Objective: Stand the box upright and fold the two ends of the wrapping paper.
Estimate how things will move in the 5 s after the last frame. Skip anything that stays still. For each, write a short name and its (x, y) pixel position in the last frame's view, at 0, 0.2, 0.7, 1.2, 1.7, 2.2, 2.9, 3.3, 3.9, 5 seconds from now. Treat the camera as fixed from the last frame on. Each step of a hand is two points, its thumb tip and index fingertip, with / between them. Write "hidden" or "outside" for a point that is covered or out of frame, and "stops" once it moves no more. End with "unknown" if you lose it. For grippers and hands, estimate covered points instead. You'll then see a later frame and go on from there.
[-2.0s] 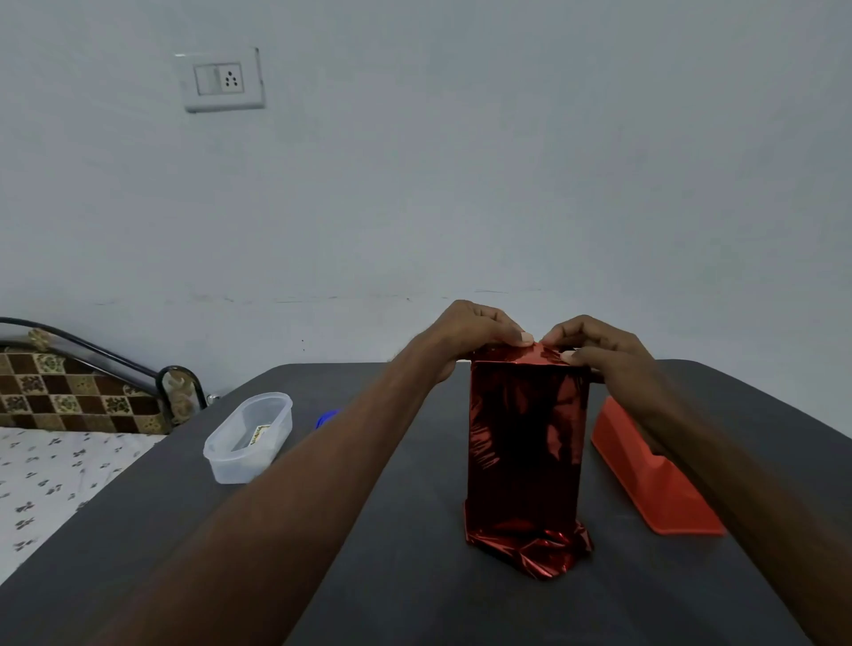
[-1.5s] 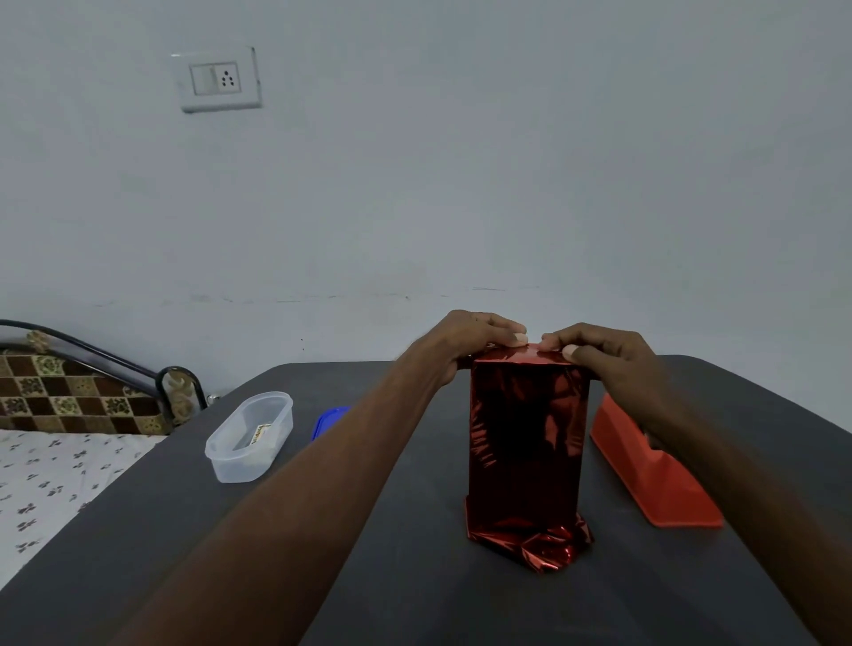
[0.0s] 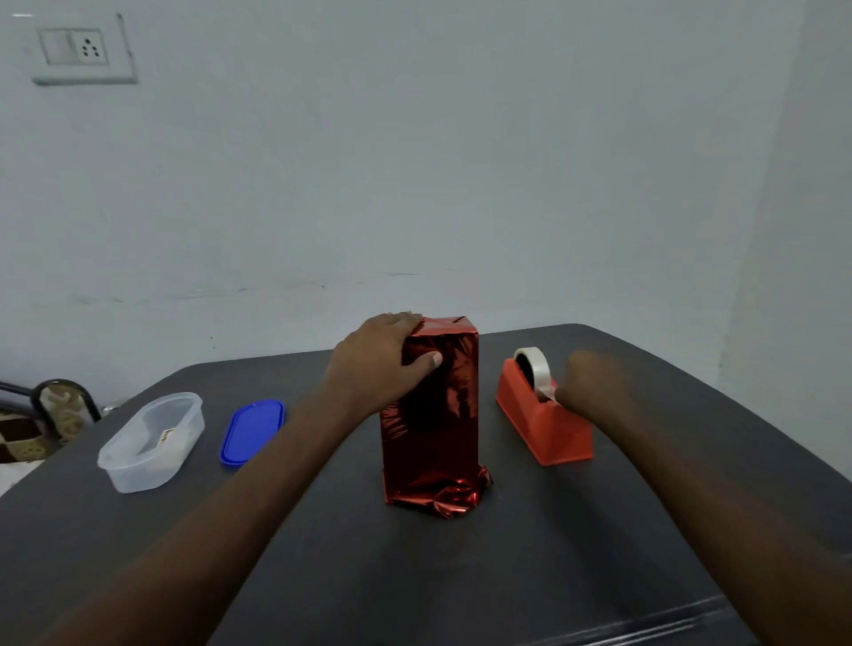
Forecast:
strip of clear tape: hidden hidden (570, 396) (573, 415) (558, 378) (417, 298) (414, 313) (420, 319) hidden hidden
left hand: (437, 348)/(418, 305) (438, 347)/(420, 304) (437, 346)/(418, 306) (438, 346)/(419, 306) (439, 349)/(418, 307) (435, 347)/(409, 304) (437, 349)/(412, 307) (438, 347)/(413, 306) (433, 304)/(406, 321) (435, 311)/(409, 332)
right hand: (554, 386)/(572, 382) (569, 393)/(577, 388) (579, 396)/(574, 406) (573, 424)/(570, 434) (567, 376)/(565, 389) (423, 293)/(435, 303) (417, 308)/(432, 315) (419, 311)/(448, 319) (438, 311)/(439, 326) (449, 316)/(447, 332)

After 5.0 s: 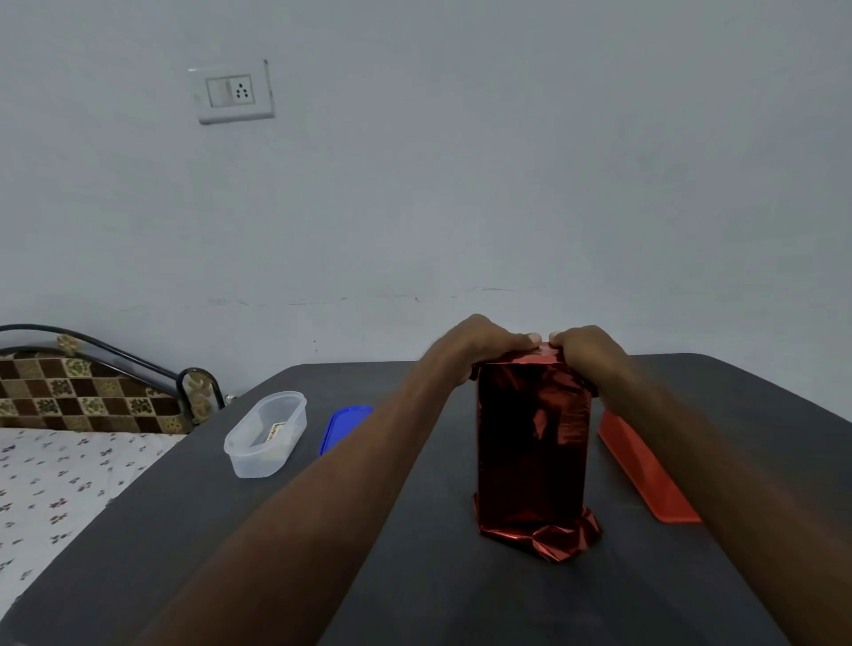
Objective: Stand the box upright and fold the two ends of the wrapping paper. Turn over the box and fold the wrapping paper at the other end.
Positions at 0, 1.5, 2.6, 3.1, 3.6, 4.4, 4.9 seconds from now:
box wrapped in shiny red paper: (534, 450) (533, 439) (519, 408) stops
left hand: (541, 334)/(509, 353) (528, 436)/(502, 413) (529, 335)/(505, 330) (587, 313)/(543, 321) (502, 340)/(509, 317) (482, 304)/(481, 295) (533, 308)/(542, 298)
right hand: (555, 339)/(552, 357) (574, 325)/(582, 327) (525, 425)/(541, 384) (541, 399)/(548, 362) (546, 404)/(547, 355) stops

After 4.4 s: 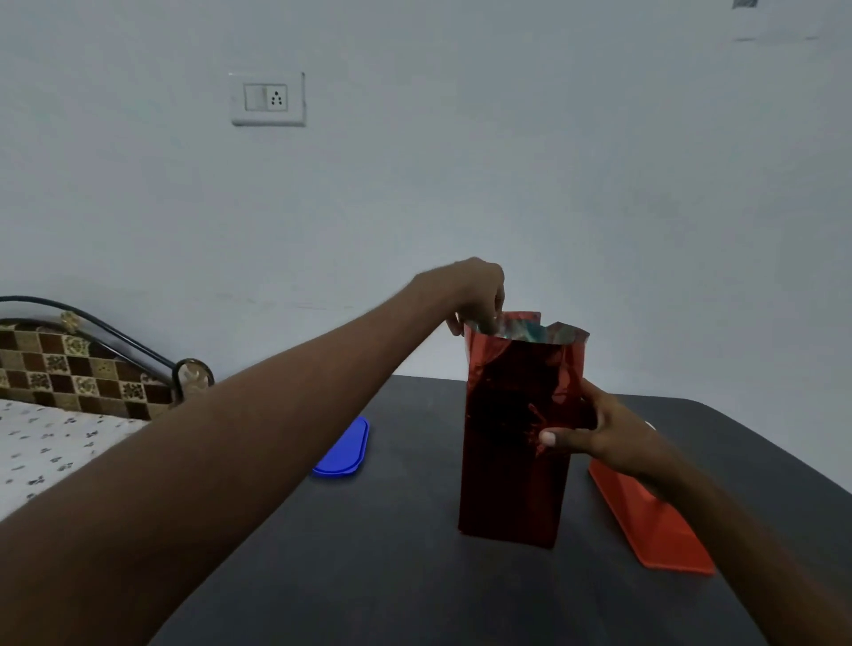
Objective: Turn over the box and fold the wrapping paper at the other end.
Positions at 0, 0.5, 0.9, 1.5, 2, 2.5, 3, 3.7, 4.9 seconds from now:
left hand: (487, 329)/(487, 320) (536, 338)/(546, 329) (553, 341)/(563, 329) (475, 281)/(481, 283) (480, 357)/(480, 363) (487, 358)/(494, 360) (503, 365)/(504, 360) (508, 360)/(511, 352) (516, 382)/(513, 361)
right hand: (541, 438)/(541, 383) (540, 440)/(542, 382) (541, 439)/(544, 382) (545, 436)/(544, 387) (542, 430)/(539, 384) (539, 366)/(583, 297) (533, 394)/(530, 369) (529, 419)/(532, 408) (589, 418)/(580, 403)

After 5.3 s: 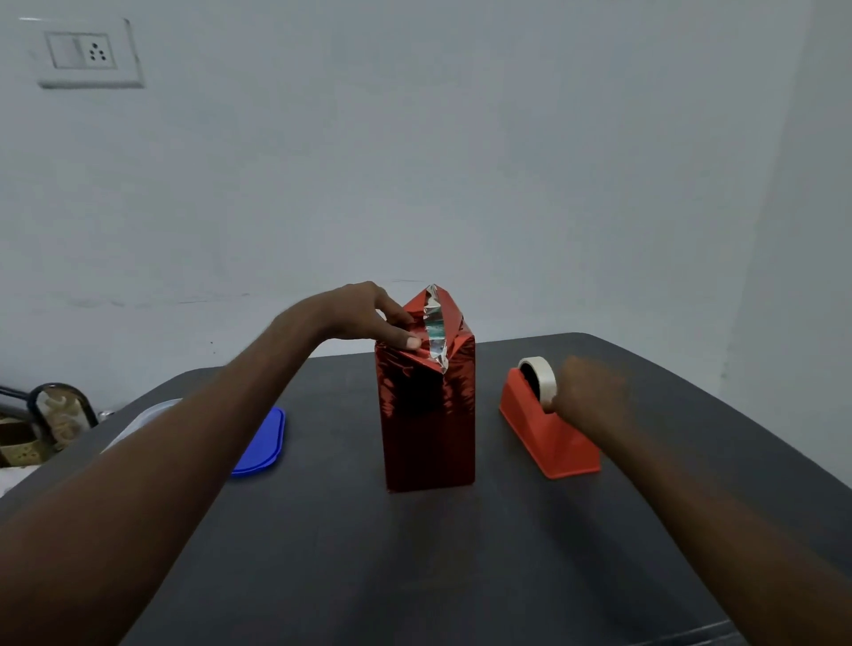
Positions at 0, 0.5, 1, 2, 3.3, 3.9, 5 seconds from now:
strip of clear tape: hidden hidden (567, 397) (574, 427) (417, 307) (424, 327) hidden
right hand: (558, 394)/(560, 389) (577, 410)/(578, 409) (566, 399)/(570, 399) (572, 431)/(572, 441) (410, 293)/(419, 299) (428, 321)/(434, 308) (420, 328)/(439, 339)

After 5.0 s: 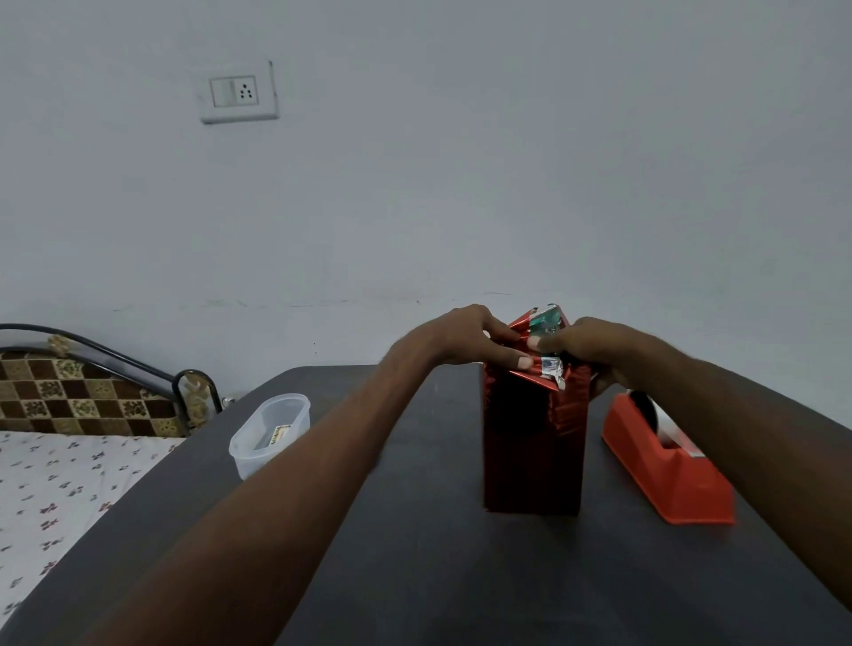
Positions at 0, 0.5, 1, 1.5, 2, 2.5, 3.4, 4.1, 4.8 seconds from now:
box wrapped in shiny red paper: (535, 421) (535, 421) (535, 421) (527, 404) (540, 412) stops
left hand: (532, 361)/(523, 345) (525, 356)/(522, 340) (532, 358)/(525, 338) (537, 323)/(503, 352) (502, 319)/(521, 301) (522, 326)/(523, 316) (502, 324)/(511, 311) (504, 312)/(499, 297) (505, 321)/(520, 314)
right hand: (529, 345)/(548, 358) (530, 348)/(549, 351) (541, 345)/(558, 355) (580, 282)/(559, 295) (524, 380)/(545, 355) (574, 375)/(565, 353) (587, 371)/(574, 354) (592, 369)/(572, 367) (593, 355)/(586, 366)

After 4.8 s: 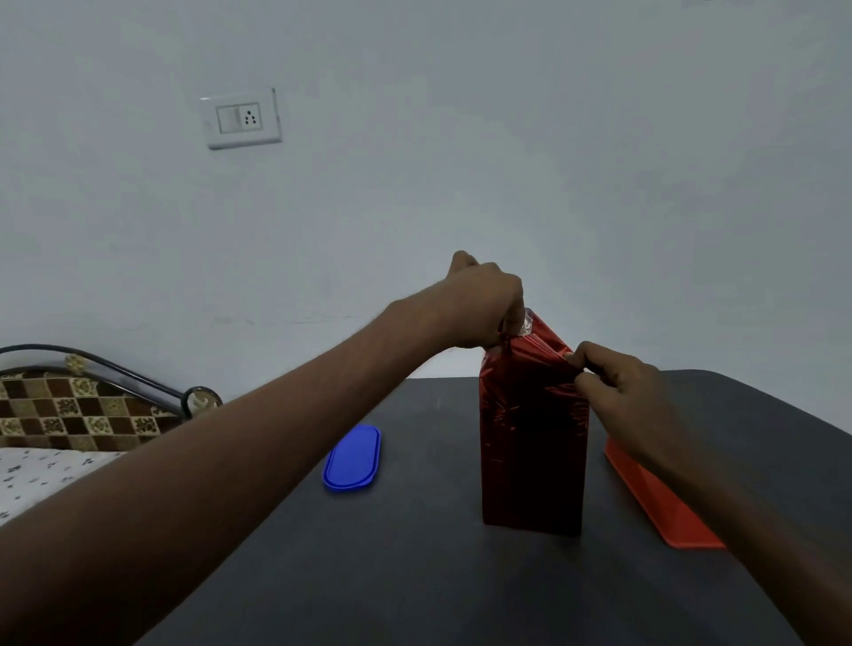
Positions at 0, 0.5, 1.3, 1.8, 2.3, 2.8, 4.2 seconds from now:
left hand: (494, 340)/(509, 333) (471, 357)/(472, 361) (503, 362)/(500, 357) (504, 362)/(514, 351) (524, 369)/(527, 348) (529, 376)/(530, 348) (522, 374)/(529, 352)
right hand: (582, 374)/(574, 385) (579, 374)/(573, 388) (550, 388)/(547, 380) (555, 423)/(548, 400) (548, 436)/(554, 425) (546, 430)/(557, 440) (552, 418)/(553, 429)

